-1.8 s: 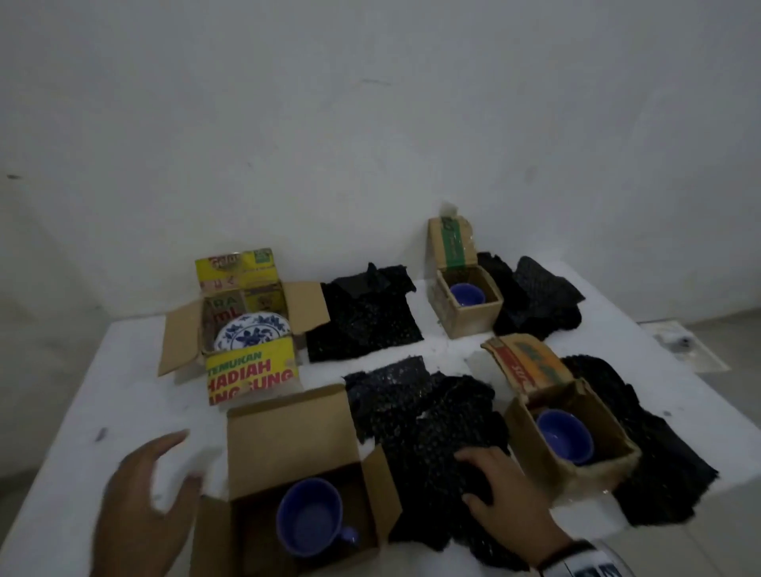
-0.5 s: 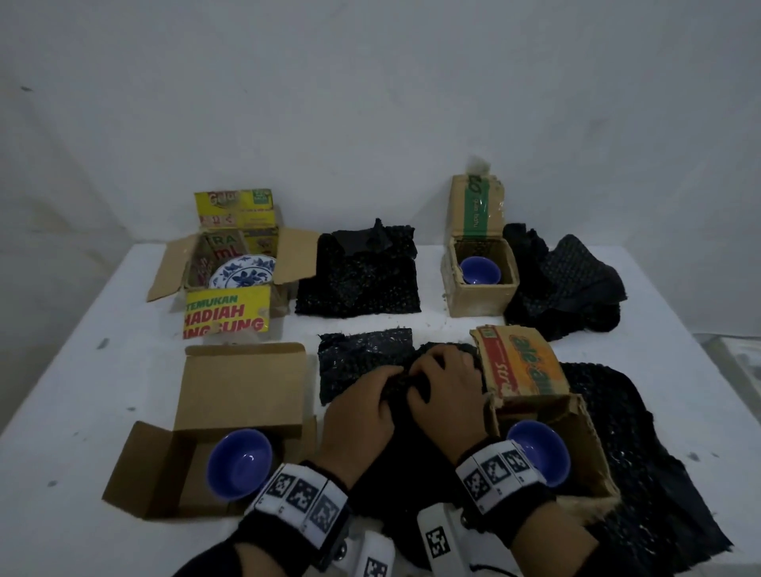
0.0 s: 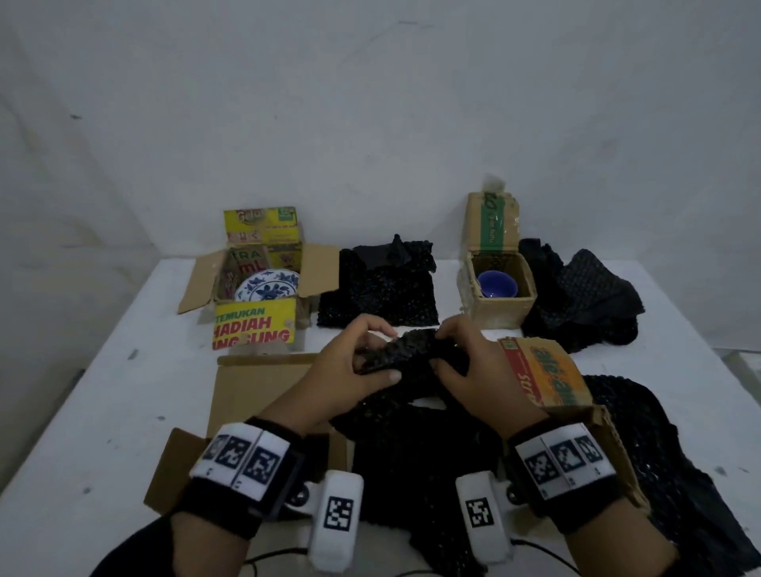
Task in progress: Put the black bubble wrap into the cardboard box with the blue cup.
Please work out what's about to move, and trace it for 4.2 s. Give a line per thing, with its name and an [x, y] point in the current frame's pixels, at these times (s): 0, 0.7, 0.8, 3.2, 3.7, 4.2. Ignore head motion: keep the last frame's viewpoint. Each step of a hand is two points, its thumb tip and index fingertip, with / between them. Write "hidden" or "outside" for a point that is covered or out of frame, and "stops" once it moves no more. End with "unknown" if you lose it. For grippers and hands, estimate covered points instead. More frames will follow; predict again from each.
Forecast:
black bubble wrap piece: [410, 357] [250, 421] [241, 426] [228, 462] [227, 474] [212, 493]
left hand: [399, 368]/[396, 339] [199, 450]/[230, 431] [191, 464]/[225, 437] unknown
right hand: [432, 359]/[437, 341] [280, 410]/[266, 412] [266, 409]/[254, 413] [225, 485]/[235, 490] [235, 501]/[236, 483] [209, 496]/[216, 489]

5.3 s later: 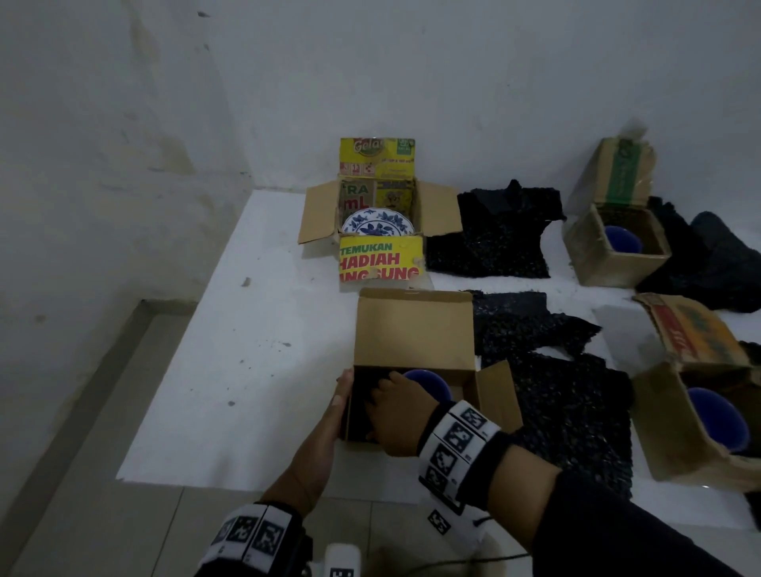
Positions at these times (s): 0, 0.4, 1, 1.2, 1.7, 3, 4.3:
black bubble wrap piece: [573, 414] [573, 414] [592, 423] [572, 421] [572, 429] [431, 354] [427, 364]
left hand: [352, 383]/[364, 377] [366, 385]/[358, 363] [641, 438]/[628, 385] [602, 448]/[572, 397] [613, 462]/[568, 410] [403, 355]/[428, 337] unknown
right hand: [368, 425]/[373, 403] [382, 422]/[382, 410] [604, 439]/[572, 408] [588, 454]/[563, 406] [593, 448]/[590, 439] [451, 379]/[454, 356] [424, 412]/[413, 383]

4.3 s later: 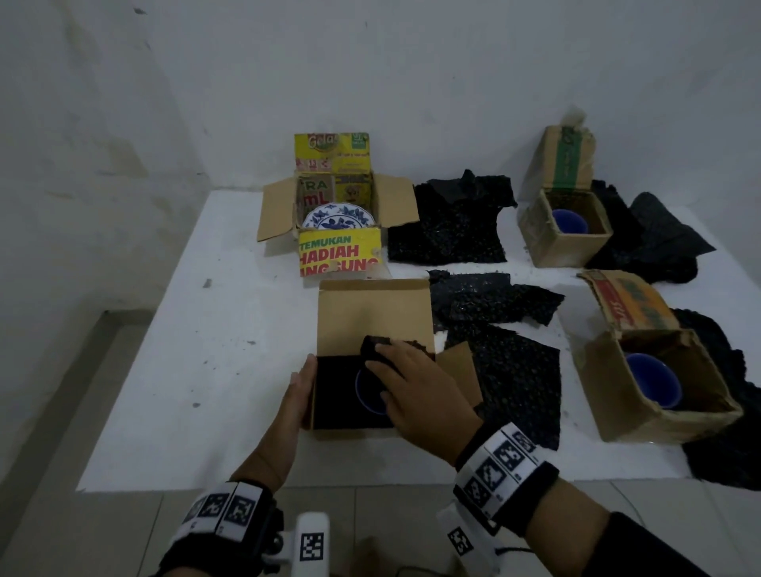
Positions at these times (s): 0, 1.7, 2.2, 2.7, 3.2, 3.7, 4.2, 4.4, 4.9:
black bubble wrap piece: [386, 350] [425, 370] [426, 373] [429, 367] [429, 382] stops
black bubble wrap piece: [514, 381] [514, 381] [514, 381] [514, 381] [514, 381] [517, 375] [501, 384] [510, 372] [529, 321]
right hand: [384, 395]/[374, 369] [371, 390]/[391, 347] [367, 395]/[405, 347] [374, 401]/[410, 359] [475, 352]/[467, 330] [518, 369]/[494, 334] [517, 372]/[501, 367] [524, 362]/[514, 357] [545, 320]/[552, 309]

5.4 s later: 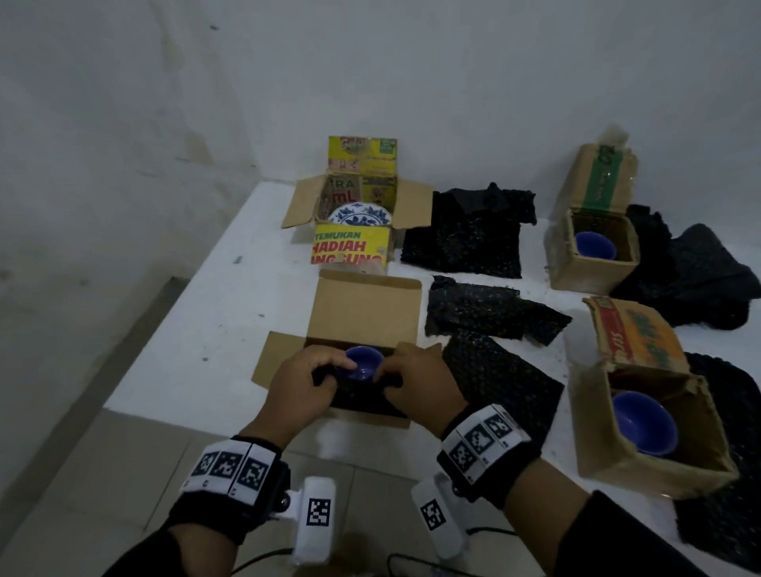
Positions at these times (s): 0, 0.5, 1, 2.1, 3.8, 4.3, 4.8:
black bubble wrap piece: [359, 387] [354, 415] [342, 418] [355, 406] hidden hidden hidden
left hand: [325, 381]/[356, 364] [290, 347]/[313, 336] unknown
right hand: [384, 379]/[372, 378] [384, 410]/[373, 405] [343, 414]/[359, 430] [323, 400]/[359, 435] [322, 383]/[323, 368] [312, 387]/[315, 377] [487, 363]/[478, 357]

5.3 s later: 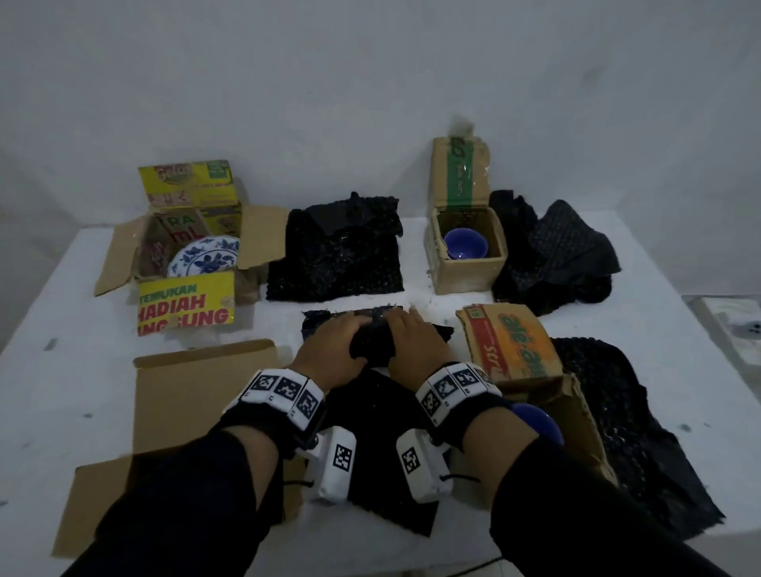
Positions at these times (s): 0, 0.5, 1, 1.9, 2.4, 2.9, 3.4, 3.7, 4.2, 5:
black bubble wrap piece: [376, 337] [378, 357] [342, 327] [167, 462] [181, 465] [184, 469] [180, 473] [176, 474] [179, 471] hidden
left hand: [366, 358]/[372, 319] [359, 370]/[367, 357] [310, 333]/[303, 325] [123, 509]/[130, 473] [114, 491]/[126, 446] [77, 490]/[122, 456] [88, 491]/[125, 452] [86, 490]/[122, 451] [88, 489]/[122, 453] [262, 376]/[270, 334]
right hand: [391, 357]/[388, 312] [401, 362]/[396, 356] [376, 331]/[362, 323] [188, 469]/[180, 467] [131, 526]/[190, 512] [167, 534]/[187, 536] [146, 517]/[193, 488] [141, 515]/[188, 485] [161, 523]/[155, 479] [299, 369]/[286, 363]

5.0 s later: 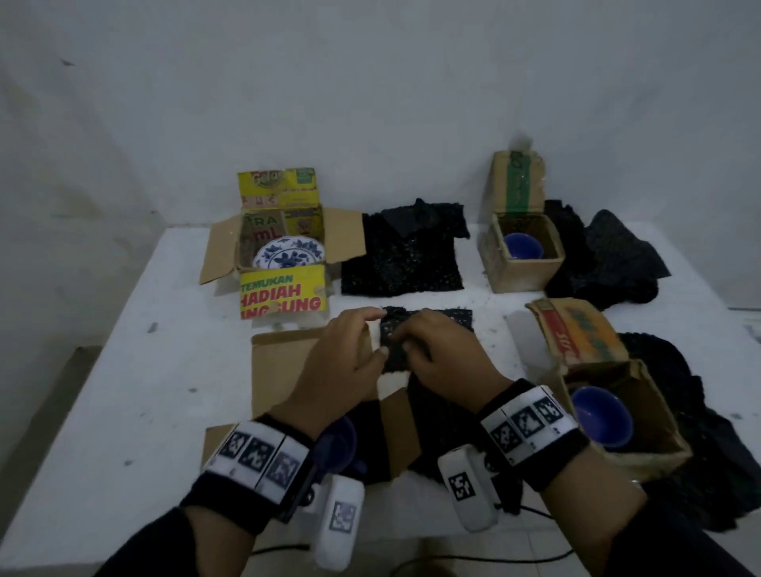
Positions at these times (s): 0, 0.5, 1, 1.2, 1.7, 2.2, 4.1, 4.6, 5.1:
black bubble wrap piece: [410, 333] [437, 329] [434, 332] [441, 323] [439, 283] [351, 386] [341, 395] [352, 402] [367, 411]
left hand: [385, 345]/[385, 311] [430, 338]/[435, 311] [419, 352]/[418, 322] [422, 322]/[419, 318] [409, 288]/[408, 265] [312, 394]/[334, 390] [238, 433]/[261, 415] [236, 434]/[258, 412] [228, 439]/[250, 404]
right hand: [409, 343]/[394, 339] [455, 357]/[446, 322] [462, 337]/[454, 333] [464, 317]/[464, 315] [476, 287]/[477, 278] [386, 388]/[374, 386] [337, 398]/[348, 404] [344, 459]/[341, 433] [308, 424]/[351, 426]

